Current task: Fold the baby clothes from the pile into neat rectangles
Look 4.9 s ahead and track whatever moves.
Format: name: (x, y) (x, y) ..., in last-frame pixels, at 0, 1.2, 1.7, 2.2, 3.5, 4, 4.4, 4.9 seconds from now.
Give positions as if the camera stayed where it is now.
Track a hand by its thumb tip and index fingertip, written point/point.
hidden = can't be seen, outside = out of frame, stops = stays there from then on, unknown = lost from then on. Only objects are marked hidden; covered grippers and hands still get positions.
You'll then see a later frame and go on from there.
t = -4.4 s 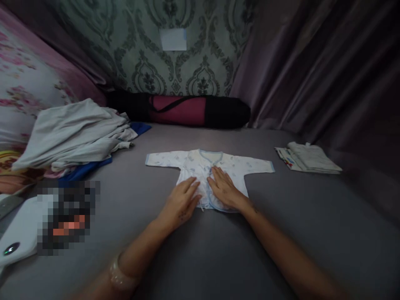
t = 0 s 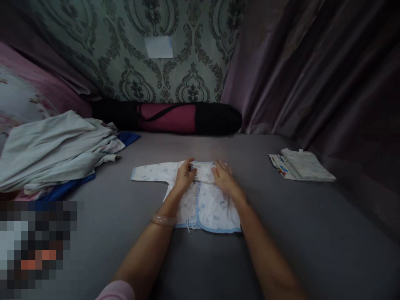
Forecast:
white baby shirt with blue trim: (202, 195) (202, 195) (196, 194) (198, 194) (196, 194) (197, 189) (196, 191) (192, 193)
left hand: (195, 170)/(195, 160) (194, 171)/(198, 172) (218, 178)/(208, 169) (207, 179)/(201, 168) (138, 171)/(135, 171) (136, 166)/(132, 166) unknown
right hand: (214, 168)/(214, 161) (219, 175)/(227, 167) (207, 184)/(204, 170) (216, 177)/(221, 167) (190, 183)/(192, 171) (173, 172)/(180, 162) stops

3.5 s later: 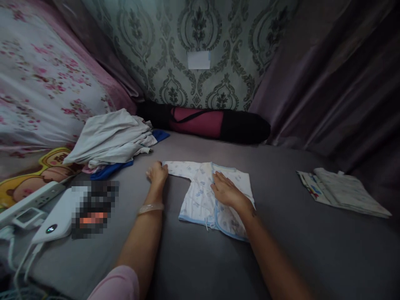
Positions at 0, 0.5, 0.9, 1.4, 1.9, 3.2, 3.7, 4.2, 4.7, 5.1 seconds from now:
white baby shirt with blue trim: (213, 197) (216, 193) (215, 193) (214, 194) (214, 199) (217, 198) (221, 197) stops
right hand: (212, 184)/(213, 174) (196, 171)/(202, 163) (195, 172)/(202, 164) (195, 172)/(201, 164) (233, 167)/(218, 169) (234, 181)/(236, 176) (204, 188)/(203, 173) (216, 182)/(221, 173) (230, 187)/(236, 178) (221, 213)/(224, 196)

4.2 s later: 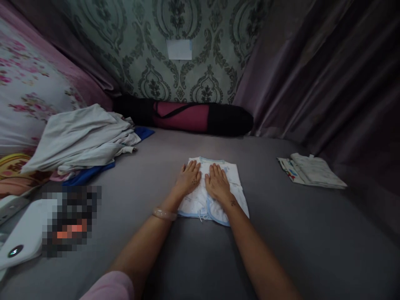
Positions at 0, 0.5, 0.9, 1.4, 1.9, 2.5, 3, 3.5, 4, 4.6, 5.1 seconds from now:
white baby shirt with blue trim: (212, 189) (212, 189) (212, 189) (212, 189) (212, 189) (212, 189) (212, 189) (212, 189) (213, 192) (214, 183) (214, 174)
left hand: (200, 173)/(199, 164) (198, 174)/(196, 165) (214, 207)/(212, 188) (218, 204)/(220, 191) (214, 201)/(221, 190) (197, 210)/(200, 193) (160, 241)/(167, 218) (168, 213)/(182, 202) (173, 212)/(182, 207) (185, 183)/(190, 184) (190, 161)/(194, 160)
right hand: (207, 175)/(211, 166) (220, 178)/(226, 169) (214, 204)/(216, 188) (226, 212)/(217, 206) (230, 231)/(223, 208) (211, 218)/(200, 208) (183, 218)/(182, 197) (246, 216)/(239, 210) (251, 218)/(240, 207) (244, 195)/(240, 193) (240, 170)/(237, 169)

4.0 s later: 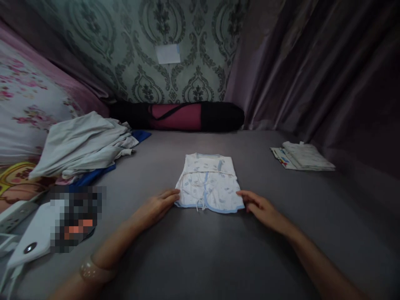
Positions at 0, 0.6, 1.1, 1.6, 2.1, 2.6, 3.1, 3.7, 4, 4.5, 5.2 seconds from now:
white baby shirt with blue trim: (209, 182) (209, 173) (209, 166) (210, 166) (210, 164) (210, 164) stops
left hand: (173, 203)/(182, 199) (182, 176)/(187, 176) (186, 157)/(190, 155) (190, 158)/(187, 158) (188, 153)/(188, 153) (188, 154)/(186, 157) (203, 161)/(204, 159) (205, 163)/(199, 156) (203, 162)/(193, 155) (195, 162)/(190, 155) (188, 158)/(188, 153)
right hand: (246, 203)/(236, 194) (238, 182)/(233, 180) (233, 160)/(231, 160) (229, 161)/(229, 162) (231, 156)/(230, 156) (230, 156)/(231, 159) (213, 161)/(209, 155) (210, 166)/(209, 158) (212, 164)/(215, 157) (226, 162)/(227, 156) (232, 161)/(233, 156)

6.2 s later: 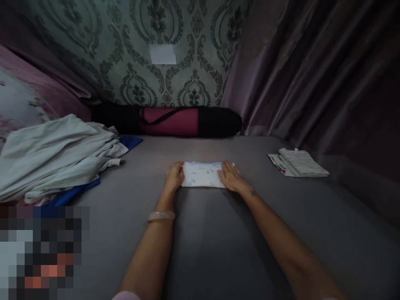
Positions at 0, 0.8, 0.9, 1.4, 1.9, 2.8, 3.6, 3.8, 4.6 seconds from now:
white baby shirt with blue trim: (205, 174) (205, 174) (205, 174) (205, 174) (205, 174) (205, 174) (205, 174) (213, 175) (213, 173)
left hand: (181, 169)/(184, 163) (176, 166)/(180, 161) (174, 165)/(179, 161) (169, 163)/(174, 159) (169, 163)/(173, 159) (206, 173)/(201, 166) (201, 172)/(198, 165) (200, 171)/(198, 165) (210, 175)/(208, 167)
right hand: (218, 171)/(222, 164) (196, 176)/(199, 165) (196, 177)/(199, 166) (187, 174)/(190, 165) (176, 177)/(180, 166) (212, 175)/(212, 166) (229, 171)/(232, 166) (236, 169)/(239, 173) (231, 170)/(229, 170)

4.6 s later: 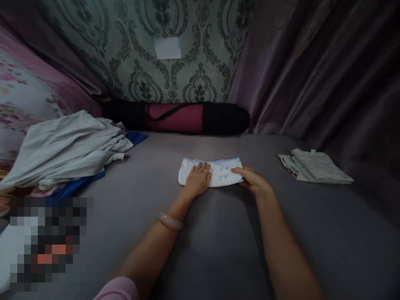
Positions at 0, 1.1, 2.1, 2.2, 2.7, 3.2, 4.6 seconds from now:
white baby shirt with blue trim: (211, 172) (204, 179) (204, 179) (203, 179) (200, 177) (199, 178) (204, 178)
left hand: (210, 174)/(210, 166) (203, 169)/(206, 168) unknown
right hand: (233, 171)/(231, 170) (209, 167)/(209, 168) (219, 166)/(212, 165) (223, 163)/(217, 161) (199, 175)/(204, 165) (198, 172)/(200, 165) (199, 228)/(187, 215)

